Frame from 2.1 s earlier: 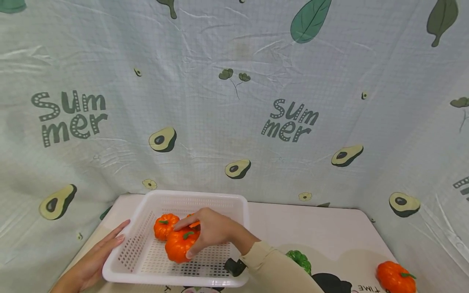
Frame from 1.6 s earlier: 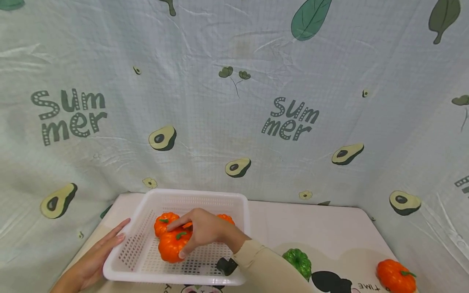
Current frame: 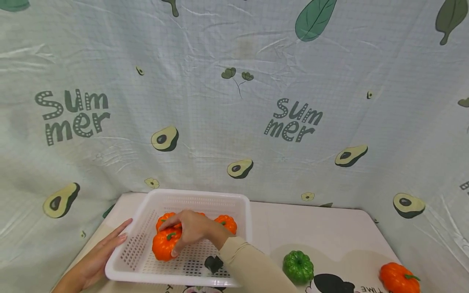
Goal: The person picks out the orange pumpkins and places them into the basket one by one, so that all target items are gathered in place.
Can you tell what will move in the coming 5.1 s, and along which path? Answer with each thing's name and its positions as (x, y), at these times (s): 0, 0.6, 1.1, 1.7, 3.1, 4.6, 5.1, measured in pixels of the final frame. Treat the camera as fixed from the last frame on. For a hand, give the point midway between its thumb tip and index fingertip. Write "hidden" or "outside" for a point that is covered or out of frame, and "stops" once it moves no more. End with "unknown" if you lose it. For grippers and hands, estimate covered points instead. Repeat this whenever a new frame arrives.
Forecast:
orange toy pumpkin: (167, 245) (167, 248) (166, 251) (164, 252) (163, 257) stops
right hand: (162, 244) (163, 246) (162, 249) (162, 249) (160, 254) (189, 229) (215, 219)

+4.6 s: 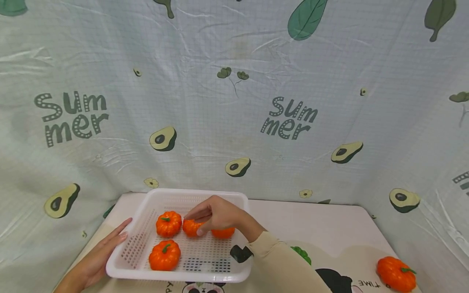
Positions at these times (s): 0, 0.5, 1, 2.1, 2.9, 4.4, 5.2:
right hand: (188, 227) (214, 216) (235, 213) (272, 216) (297, 218) (359, 238) (391, 256)

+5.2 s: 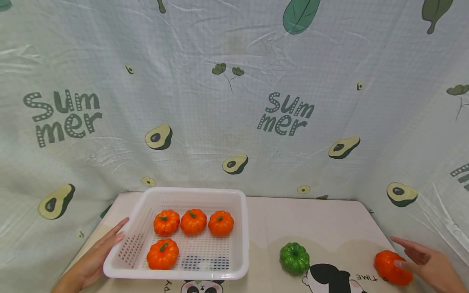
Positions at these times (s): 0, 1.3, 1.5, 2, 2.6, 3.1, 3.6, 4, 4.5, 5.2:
orange toy pumpkin: (393, 268) (388, 262) (385, 259) (371, 250) (355, 246) (337, 241) (322, 237) (310, 235) (299, 230) (276, 228)
right hand: (388, 250) (380, 262) (375, 256) (361, 246) (346, 243) (329, 238) (315, 234) (304, 232) (292, 228) (269, 227)

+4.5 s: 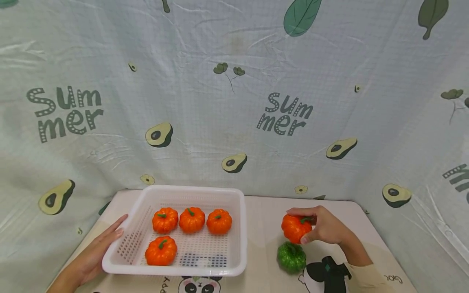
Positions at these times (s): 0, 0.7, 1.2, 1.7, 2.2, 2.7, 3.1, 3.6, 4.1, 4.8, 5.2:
orange toy pumpkin: (296, 228) (274, 226) (259, 226) (247, 227) (236, 229) (222, 232) (212, 236) (204, 238) (200, 238) (195, 241) (194, 244)
right hand: (289, 227) (267, 226) (251, 226) (239, 228) (228, 230) (215, 233) (205, 237) (197, 237) (194, 240) (190, 242) (190, 245)

